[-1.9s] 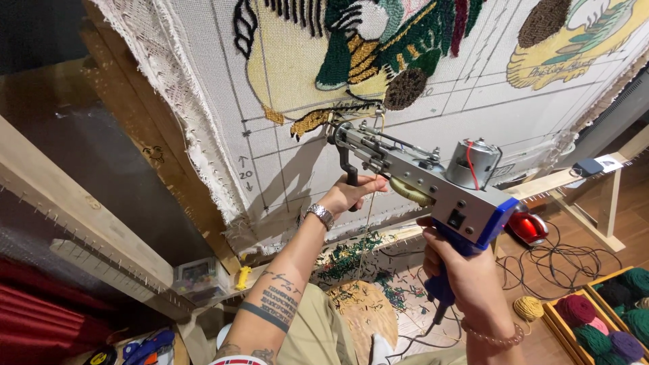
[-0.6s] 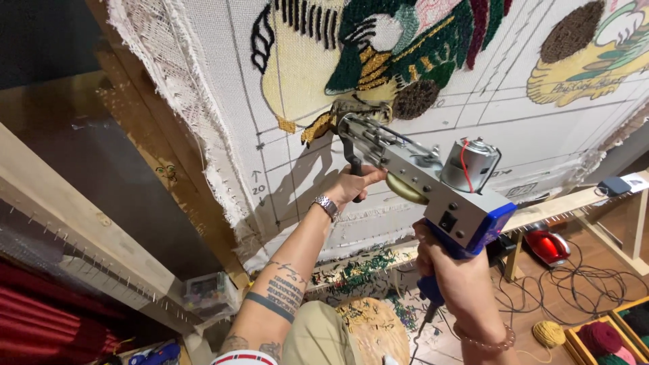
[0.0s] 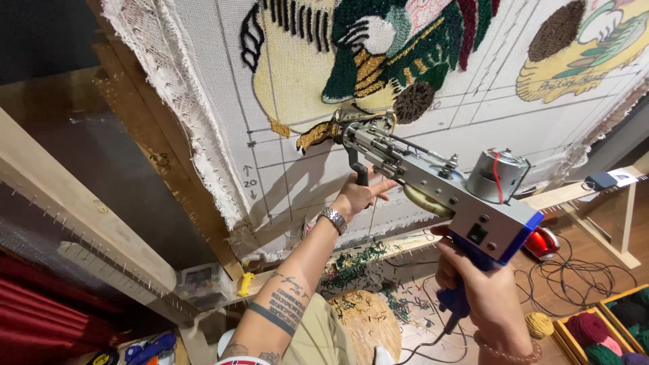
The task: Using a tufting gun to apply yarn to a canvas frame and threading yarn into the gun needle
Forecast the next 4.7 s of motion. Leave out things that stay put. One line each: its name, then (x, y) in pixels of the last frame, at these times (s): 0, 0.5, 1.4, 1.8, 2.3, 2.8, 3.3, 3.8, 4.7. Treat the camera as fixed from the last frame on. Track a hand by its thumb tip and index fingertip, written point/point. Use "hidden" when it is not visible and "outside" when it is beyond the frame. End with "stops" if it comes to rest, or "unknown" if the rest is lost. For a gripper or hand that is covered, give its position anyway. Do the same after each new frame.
silver and blue tufting gun: (460, 203) (504, 229) (458, 213) (449, 205) (424, 190) (420, 186) (432, 186) (484, 221) (510, 255)
left hand: (396, 182)/(385, 169) (417, 198)/(414, 200) (393, 195)/(395, 201) (390, 190)/(389, 193) (376, 175)/(372, 180) (373, 166)/(369, 167) (380, 167)/(381, 165) (410, 194)/(406, 195) (335, 127)/(340, 105)
right hand: (440, 246)/(439, 245) (481, 273)/(471, 265) (439, 257)/(437, 249) (426, 247)/(431, 247) (407, 225)/(402, 222) (402, 216)/(398, 214) (410, 221)/(406, 219) (462, 265)/(453, 255) (487, 300)/(476, 284)

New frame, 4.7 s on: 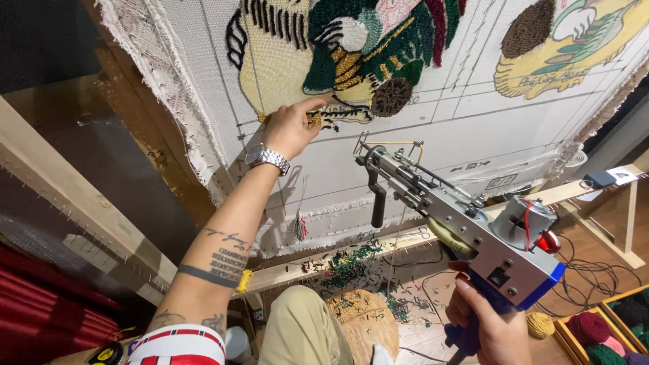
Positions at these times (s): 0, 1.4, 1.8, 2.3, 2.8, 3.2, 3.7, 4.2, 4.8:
silver and blue tufting gun: (481, 239) (475, 239) (477, 242) (475, 244) (479, 250) stops
left hand: (321, 125)/(325, 105) (320, 115)/(320, 119) (313, 109)/(315, 111) (307, 117)/(338, 102) (301, 114)/(334, 101) (321, 105)/(333, 103) (320, 107)/(331, 100) (324, 118)/(329, 101) (328, 126)/(331, 104)
right hand: (459, 281)/(451, 268) (457, 285)/(447, 267) (460, 288)/(450, 270) (458, 291)/(448, 273) (462, 297)/(452, 279) (460, 299)/(450, 280) (463, 300)/(452, 281) (460, 300)/(450, 281) (465, 303)/(453, 283)

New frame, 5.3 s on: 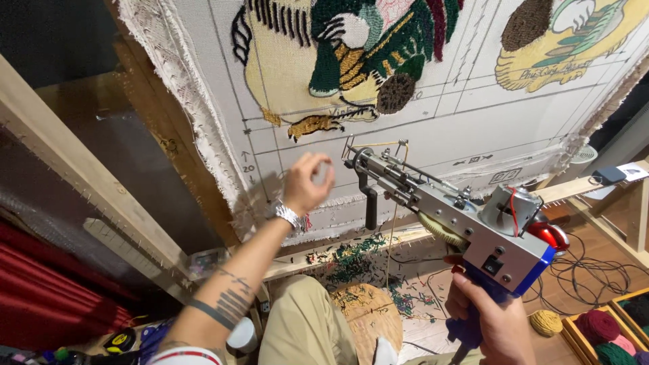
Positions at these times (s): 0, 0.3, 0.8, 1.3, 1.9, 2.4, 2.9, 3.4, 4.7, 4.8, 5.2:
silver and blue tufting gun: (474, 230) (467, 216) (455, 206) (447, 197) (436, 192) (431, 187) (399, 176) (390, 174) (443, 192) (451, 196) (450, 204)
left hand: (333, 168)/(336, 162) (378, 202)/(374, 190) (384, 190)/(381, 190) (385, 181)/(381, 182) (380, 178)/(376, 180) (378, 176)/(364, 183) (361, 164)/(358, 162) (352, 164)/(352, 161) (381, 169)/(379, 176) (387, 173)/(388, 181) (391, 184)/(388, 186)
right hand: (455, 275)/(446, 263) (447, 261)/(438, 249) (435, 249)/(430, 242) (424, 236)/(420, 233) (414, 231)/(414, 230) (409, 225)/(406, 217) (375, 209)/(375, 200) (362, 202)/(362, 198) (413, 228)/(410, 225) (422, 234)/(420, 233) (424, 243)/(418, 235)

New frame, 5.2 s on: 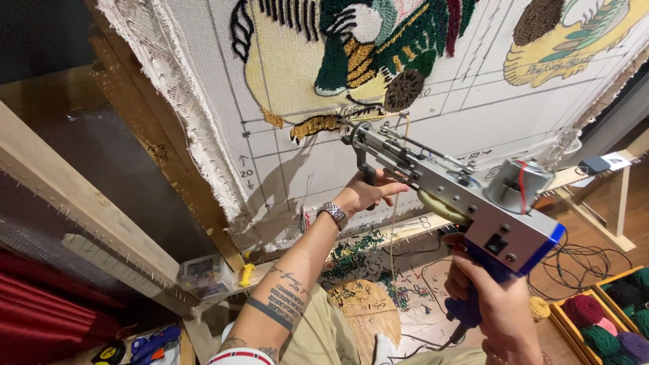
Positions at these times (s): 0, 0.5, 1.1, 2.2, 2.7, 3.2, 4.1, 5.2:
silver and blue tufting gun: (478, 211) (449, 198) (425, 184) (411, 167) (446, 189) (477, 209) (455, 198) (421, 176)
left hand: (408, 188)/(404, 190) (393, 185)/(387, 188) (378, 172)/(378, 176) (367, 149)/(366, 152) (390, 169)/(389, 178) (413, 187)/(414, 197) (397, 187)/(398, 190) (374, 165)/(372, 171)
right hand: (456, 256)/(446, 247) (429, 243)/(430, 243) (407, 223)/(406, 218) (390, 200)/(385, 194) (429, 232)/(426, 225) (461, 257)/(456, 249) (439, 245)/(434, 237) (401, 213)/(394, 202)

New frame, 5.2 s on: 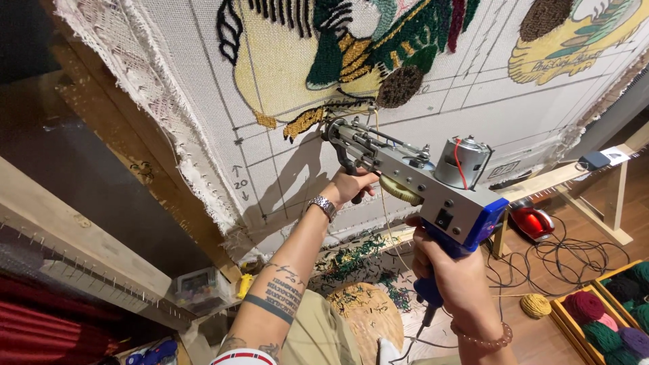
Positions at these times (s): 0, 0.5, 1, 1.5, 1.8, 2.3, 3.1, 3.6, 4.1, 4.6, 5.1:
silver and blue tufting gun: (433, 191) (468, 216) (459, 208) (424, 191) (412, 185) (416, 182) (426, 181) (477, 210) (505, 223) (505, 237) (512, 243)
left hand: (379, 176)/(376, 182) (402, 195)/(401, 201) (397, 191)/(397, 192) (371, 176)/(372, 183) (361, 176)/(364, 185) (365, 170)/(366, 179) (378, 157)/(375, 169) (408, 182)/(403, 196) (411, 191)/(410, 203) (418, 198)/(412, 204) (424, 210)/(421, 216)
right hand: (415, 237)/(407, 224) (454, 269)/(444, 259) (444, 263)/(442, 259) (409, 242)/(406, 238) (396, 228)/(390, 223) (401, 224)/(397, 219) (408, 223)/(403, 214) (465, 262)/(455, 248) (489, 279)/(480, 268) (490, 290)/(478, 279) (495, 295)/(480, 279)

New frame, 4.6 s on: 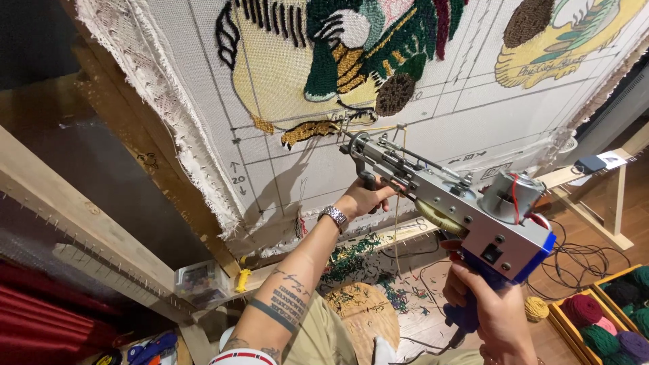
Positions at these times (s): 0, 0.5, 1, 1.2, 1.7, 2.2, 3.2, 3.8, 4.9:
silver and blue tufting gun: (474, 220) (480, 225) (450, 209) (444, 203) (436, 191) (416, 182) (404, 171) (444, 193) (445, 199)
left hand: (400, 187)/(394, 193) (405, 198)/(402, 205) (390, 194)/(385, 200) (387, 190)/(379, 195) (379, 178)/(379, 183) (369, 171)/(366, 178) (361, 152)/(359, 159) (387, 172)/(382, 187) (387, 184)/(383, 191)
right hand: (455, 264)/(446, 256) (460, 269)/(449, 256) (432, 252)/(421, 239) (426, 248)/(425, 245) (417, 234)/(416, 231) (399, 224)/(395, 209) (384, 202)/(376, 194) (428, 234)/(423, 226) (429, 243)/(422, 233)

